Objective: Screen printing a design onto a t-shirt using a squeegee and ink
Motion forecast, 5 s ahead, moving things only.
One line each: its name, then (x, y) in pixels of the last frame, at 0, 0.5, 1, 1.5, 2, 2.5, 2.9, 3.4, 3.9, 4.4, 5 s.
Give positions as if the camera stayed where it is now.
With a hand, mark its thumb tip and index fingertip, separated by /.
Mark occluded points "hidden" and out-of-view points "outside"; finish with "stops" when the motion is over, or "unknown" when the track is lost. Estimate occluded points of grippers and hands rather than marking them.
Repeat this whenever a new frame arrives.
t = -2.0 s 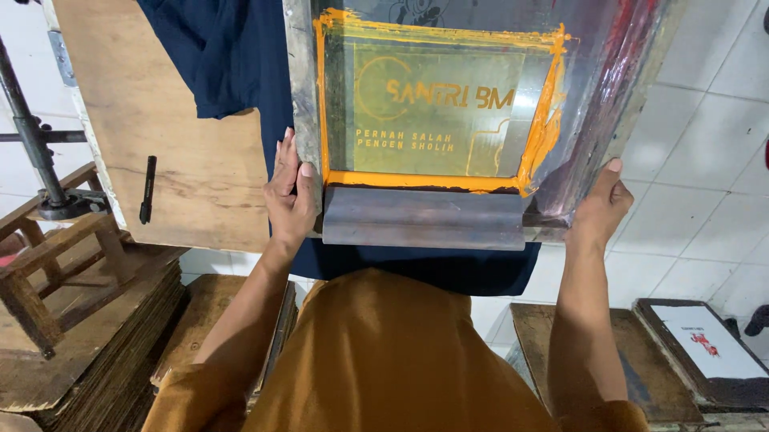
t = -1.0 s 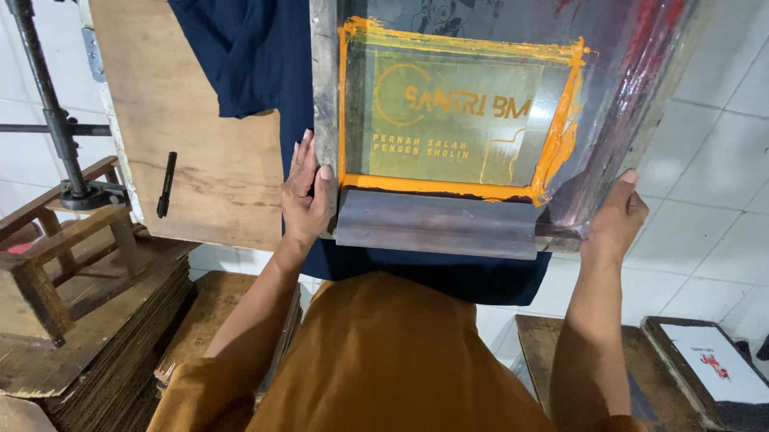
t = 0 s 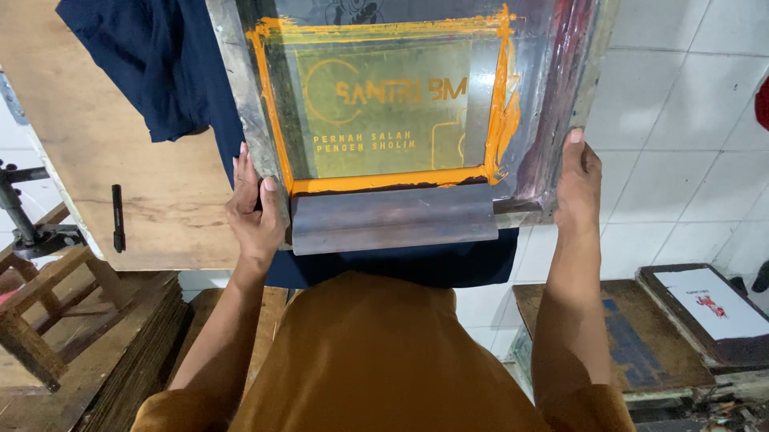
screen printing frame with orange ink: (408, 91) (407, 90) (413, 82) (414, 76) (417, 78) (414, 80) (415, 80) (410, 70) (414, 75) (396, 88) (392, 85)
gray metal squeegee: (393, 220) (393, 220) (393, 220) (393, 220) (393, 220) (393, 220) (393, 220) (393, 220) (393, 220) (399, 204) (397, 89)
right hand: (574, 135)/(556, 143) (574, 136)/(568, 138) (581, 134)/(564, 149) (579, 133)/(574, 140) (583, 141)/(560, 159) (588, 150)/(568, 164) (590, 150)/(569, 161) (578, 134)/(579, 171) (580, 137)/(561, 151) (376, 230)/(370, 205) (386, 110)/(395, 96)

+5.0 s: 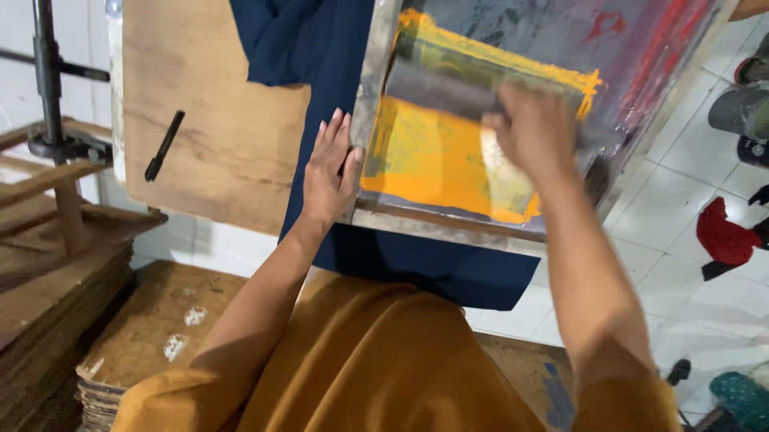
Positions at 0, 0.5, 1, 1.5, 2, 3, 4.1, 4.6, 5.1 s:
screen printing frame with orange ink: (517, 98) (523, 89) (516, 93) (500, 108) (502, 105) (600, 309) hidden hidden (591, 210)
gray metal squeegee: (493, 108) (502, 130) (488, 162) (466, 195) (454, 221) (451, 391) hidden hidden hidden
left hand: (359, 150)/(349, 118) (356, 150)/(350, 118) (360, 148)/(353, 117) (358, 147)/(354, 115) (360, 148)/(354, 119) (442, 289)/(456, 266) unknown
right hand: (489, 120)/(502, 111) (504, 140)/(482, 126) (481, 170)/(475, 152) (467, 191)/(461, 182) (621, 194)/(603, 211) unknown

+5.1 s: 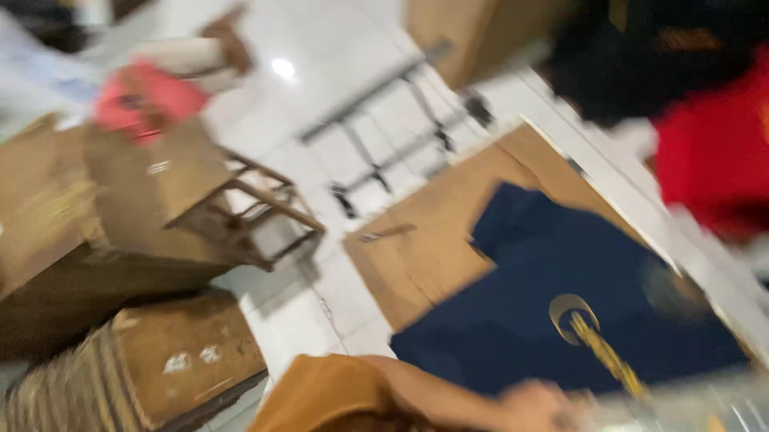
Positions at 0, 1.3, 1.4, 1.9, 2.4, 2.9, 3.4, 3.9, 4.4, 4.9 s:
screen printing frame with orange ink: (685, 410) (623, 363) (623, 363) (624, 366) (627, 365) (619, 364) (619, 365) (623, 366) (617, 364) (611, 364)
left hand: outside/(597, 405) (516, 312)/(523, 292) stops
right hand: (617, 359)/(636, 369) outside outside outside outside outside outside outside outside outside

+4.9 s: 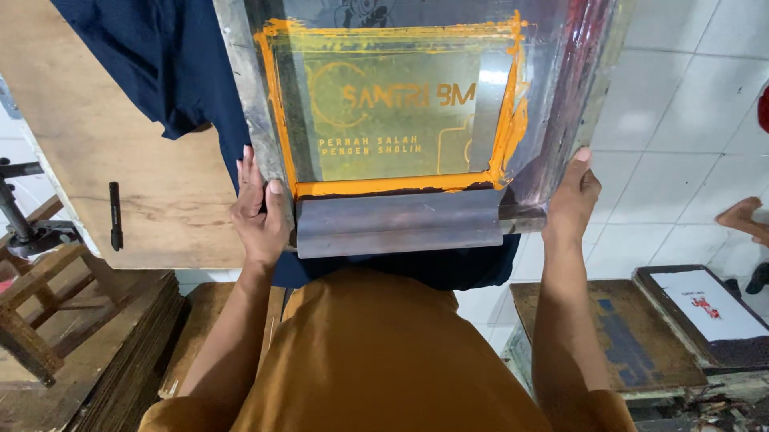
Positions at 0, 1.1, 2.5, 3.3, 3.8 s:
screen printing frame with orange ink: (418, 94) (423, 87) (394, 93) (402, 86) (404, 100)
gray metal squeegee: (399, 223) (399, 223) (415, 10) (408, 182) (405, 171)
right hand: (584, 155)/(555, 168) (586, 155)/(562, 153) (388, 39)/(406, 20) (388, 192)/(377, 179) (394, 184)/(374, 168)

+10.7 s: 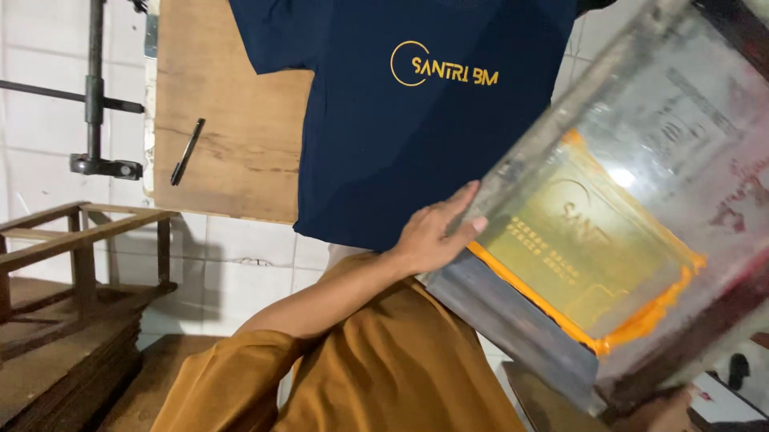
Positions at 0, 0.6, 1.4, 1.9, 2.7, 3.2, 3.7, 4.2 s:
screen printing frame with orange ink: (637, 216) (473, 76) (468, 75) (466, 77) (466, 74) (466, 72) (469, 73) (473, 54)
gray metal squeegee: (514, 326) (447, 171) (445, 158) stops
left hand: (479, 223)/(474, 181) (362, 108)/(347, 93) (361, 97)/(349, 77) stops

